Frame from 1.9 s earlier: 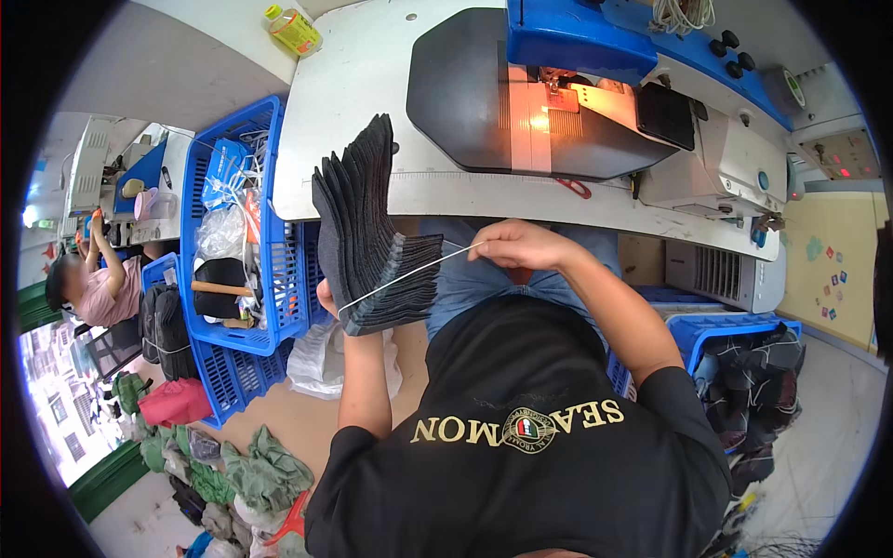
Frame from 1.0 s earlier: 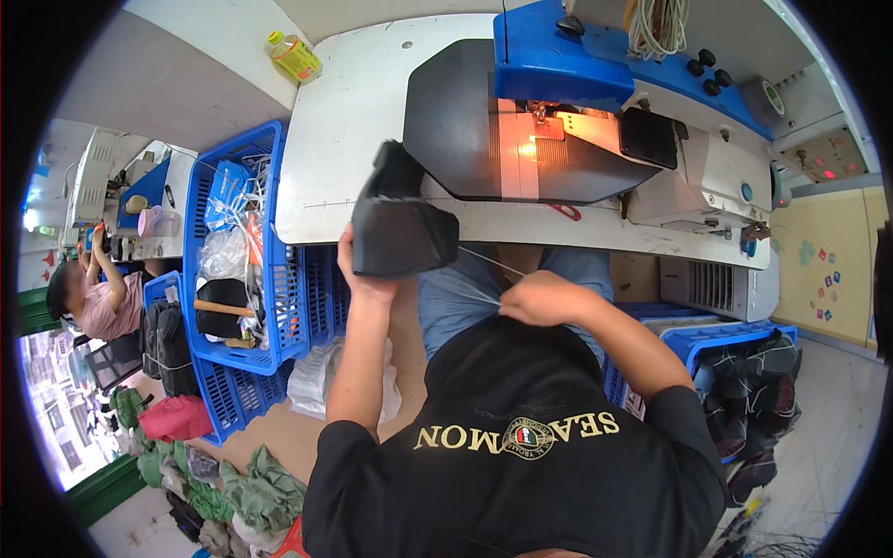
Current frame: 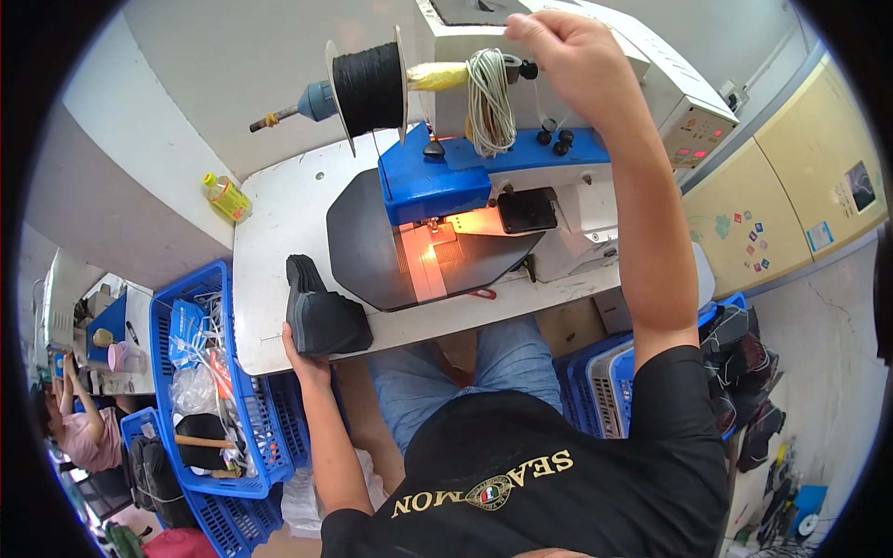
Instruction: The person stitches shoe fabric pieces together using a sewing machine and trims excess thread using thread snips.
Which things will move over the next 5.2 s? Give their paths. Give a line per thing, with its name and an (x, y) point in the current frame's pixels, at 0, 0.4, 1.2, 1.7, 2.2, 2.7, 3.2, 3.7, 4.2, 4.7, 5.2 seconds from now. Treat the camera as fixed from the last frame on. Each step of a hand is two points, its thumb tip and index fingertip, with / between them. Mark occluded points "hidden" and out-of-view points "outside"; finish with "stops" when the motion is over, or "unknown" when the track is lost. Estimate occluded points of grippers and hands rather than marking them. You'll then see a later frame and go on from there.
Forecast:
stack of black shoe fabric pieces: (324, 314) (322, 315) (343, 322) (343, 324) (363, 326) (378, 313) (402, 334) (392, 337) (385, 335) stops
white tie string: (537, 91) (491, 112) hidden hidden hidden hidden hidden hidden hidden hidden hidden
left hand: (281, 324)/(302, 310) (276, 328)/(300, 313) (313, 294)/(332, 299) (330, 315)/(321, 306) (352, 328)/(344, 304) (320, 288)/(310, 281) (378, 290)/(360, 273) (403, 268)/(400, 249) (390, 269)/(383, 247) (365, 267)/(367, 262) (352, 267)/(358, 264)
right hand: (522, 17)/(518, 33) (539, 28)/(542, 36) (453, 312)/(451, 291) (470, 287)/(470, 269) (412, 294)/(410, 278) (419, 305)/(430, 289) (409, 334)/(421, 323) (419, 300)/(423, 288) (441, 291)/(441, 275) (449, 307)/(450, 290) (422, 285)/(423, 274)

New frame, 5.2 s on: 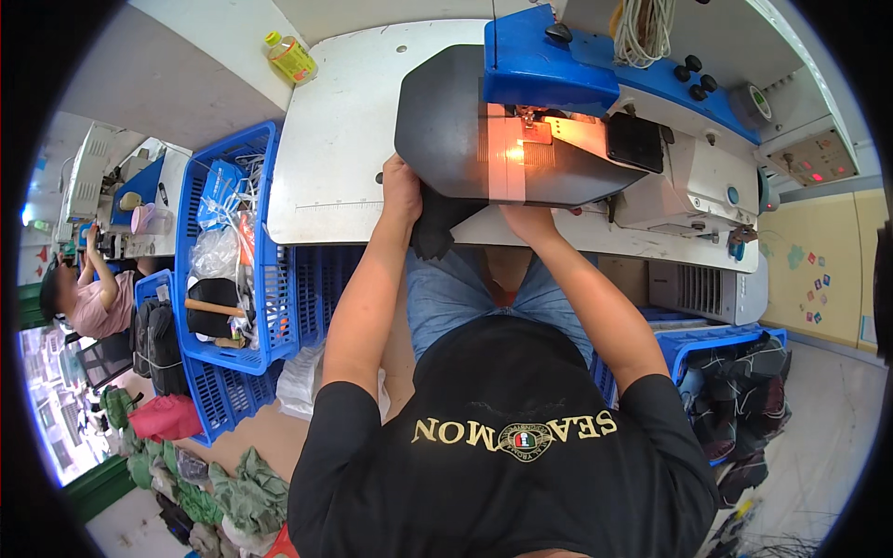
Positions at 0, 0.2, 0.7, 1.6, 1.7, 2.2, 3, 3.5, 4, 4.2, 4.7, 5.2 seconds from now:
left hand: (420, 146)/(427, 144) (415, 148)/(421, 146) (421, 159)/(423, 153) (434, 153)/(439, 149) (433, 153)/(438, 150) (427, 152)/(431, 149) (369, 163)/(374, 158) (401, 170)/(405, 170) (401, 166)/(392, 149) (418, 176)/(410, 151) (426, 166)/(423, 145) (423, 163)/(424, 146)
right hand: (492, 185)/(496, 174) (496, 183)/(500, 174) (493, 191)/(489, 188) (484, 203)/(483, 181) (480, 200)/(483, 177) (478, 187)/(484, 177) (533, 394)/(510, 367) (764, 497)/(752, 528) (788, 521)/(790, 546) (736, 443)/(694, 450) (490, 193)/(484, 196) (474, 191)/(480, 186)

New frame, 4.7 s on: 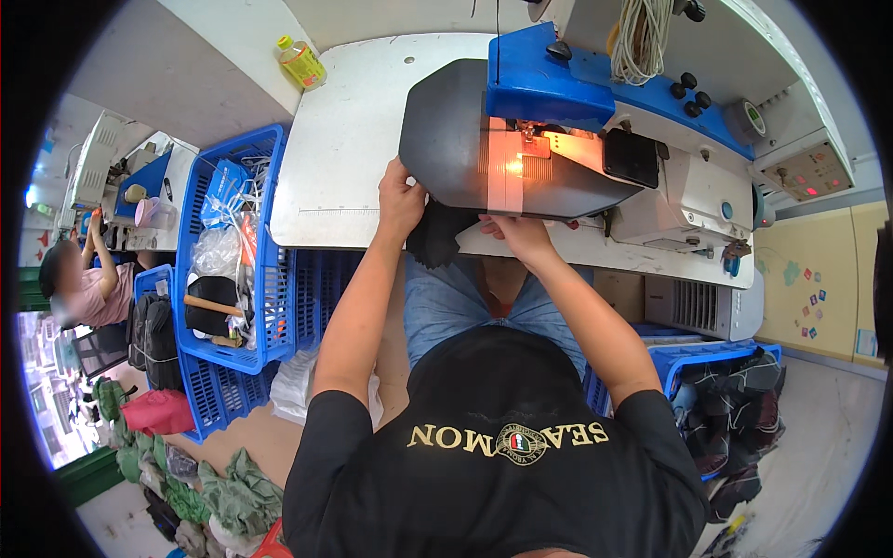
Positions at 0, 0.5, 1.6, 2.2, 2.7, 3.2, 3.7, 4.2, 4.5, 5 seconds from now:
red thread snips: (572, 223) (572, 223) (552, 240) (532, 243) (544, 245) (542, 246) (532, 229) (527, 214) (532, 198) (584, 173)
black shoe upper with grey stripe: hidden hidden (482, 188) (507, 202) (513, 200) (513, 196) (510, 172) (504, 163) (494, 160) (460, 181)
left hand: (427, 177)/(425, 156) (424, 174)/(426, 157) (460, 210)/(469, 178) (506, 199)/(509, 159) (509, 196)/(509, 161) (493, 187)/(508, 158) (485, 165)/(493, 155) (494, 184)/(496, 149) (501, 185)/(497, 138) (502, 150)/(505, 118)
right hand: (489, 205)/(482, 208) (472, 203)/(478, 198) (556, 249)/(556, 249) (512, 255)/(516, 231) (515, 254)/(518, 219) (518, 254)/(523, 213) (508, 242)/(517, 199) (521, 225)/(528, 195) (530, 214)/(529, 177) (558, 184)/(578, 181)

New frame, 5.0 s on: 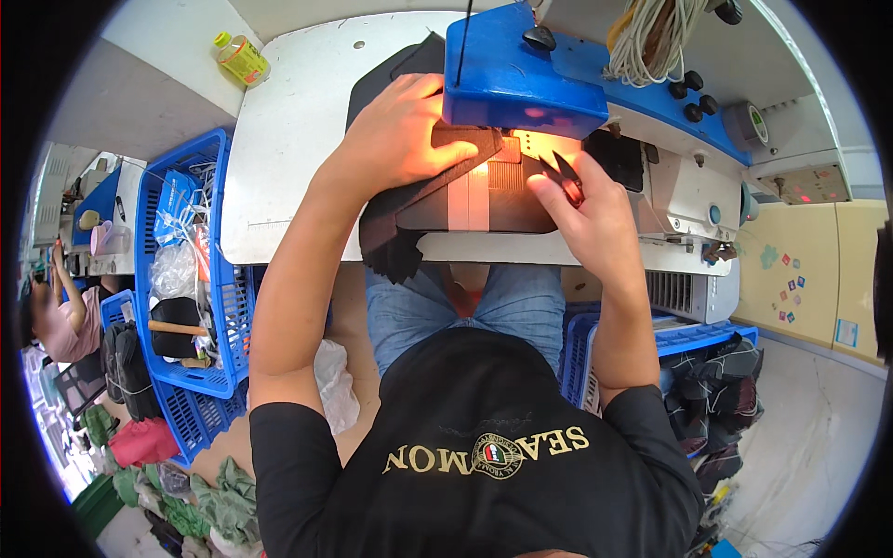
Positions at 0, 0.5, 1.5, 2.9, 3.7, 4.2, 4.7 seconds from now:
red thread snips: (564, 179) (523, 176) (506, 158) (429, 238) (509, 252) (504, 256) (483, 239)
black shoe upper with grey stripe: (419, 188) (395, 126) (383, 135) (318, 157) (322, 179) stops
black shoe upper with grey stripe: hidden hidden hidden hidden (475, 206) (480, 200) (474, 179)
left hand: (467, 148)/(469, 109) (432, 108)/(429, 68) (361, 110)/(377, 81) (334, 165)/(349, 156) (461, 207)/(461, 170) (455, 195)/(465, 157) (452, 165)/(456, 153)
right hand: (532, 187)/(554, 181) (521, 182)/(542, 179) (490, 166)/(512, 157) (426, 240)/(421, 221) (490, 258)/(483, 223) (490, 257)/(484, 216) (483, 243)/(483, 197)

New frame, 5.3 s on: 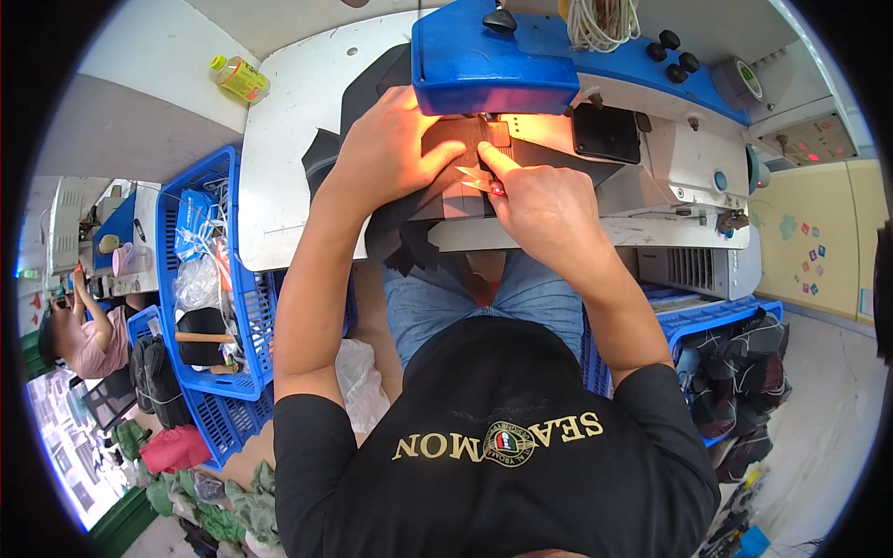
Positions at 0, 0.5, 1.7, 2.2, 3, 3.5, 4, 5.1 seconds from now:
red thread snips: (484, 183) (493, 158) (484, 262) (496, 250) (514, 216) (504, 229) (482, 204) (500, 176)
black shoe upper with grey stripe: (440, 174) (384, 138) (319, 184) stops
black shoe upper with grey stripe: hidden hidden hidden (281, 190) (469, 189) (464, 187) (452, 170) (389, 159)
left hand: (454, 145)/(449, 109) (417, 84)/(420, 63) (373, 172)/(373, 151) (269, 193)/(265, 174) (458, 192)/(460, 144) (452, 181)/(465, 138) (448, 155)/(456, 137) (460, 114)/(456, 78)
right hand: (493, 191)/(489, 156) (484, 175)/(509, 153) (480, 261)/(486, 239) (482, 256)/(468, 243) (494, 226)/(485, 198) (494, 234)/(492, 190) (489, 213)/(487, 170) (492, 184)/(509, 162)

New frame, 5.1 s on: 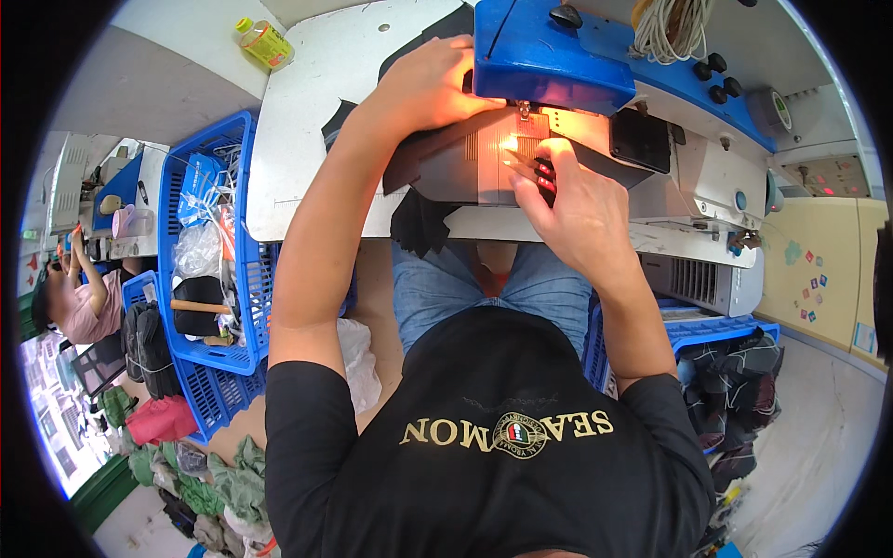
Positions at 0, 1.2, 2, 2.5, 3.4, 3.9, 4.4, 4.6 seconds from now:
red thread snips: (534, 170) (510, 241) (494, 230) (491, 211) (518, 256) (537, 222) (529, 228) (521, 216)
black shoe upper with grey stripe: (426, 139) (357, 157) (349, 153) stops
black shoe upper with grey stripe: hidden hidden hidden hidden (412, 183) (504, 180) (509, 174) (501, 160)
left hand: (500, 104)/(498, 68) (344, 142)/(346, 119) (405, 140)/(414, 133) (417, 141)/(424, 137) (376, 183)/(385, 147) (485, 185)/(502, 147) (486, 181)/(500, 146) (480, 164)/(496, 139)
right hand: (527, 177)/(545, 157) (500, 251)/(515, 229) (493, 239)/(496, 232) (476, 210)/(473, 207) (491, 248)/(488, 218) (521, 222)/(521, 187) (525, 234)/(524, 178) (518, 221)/(521, 172)

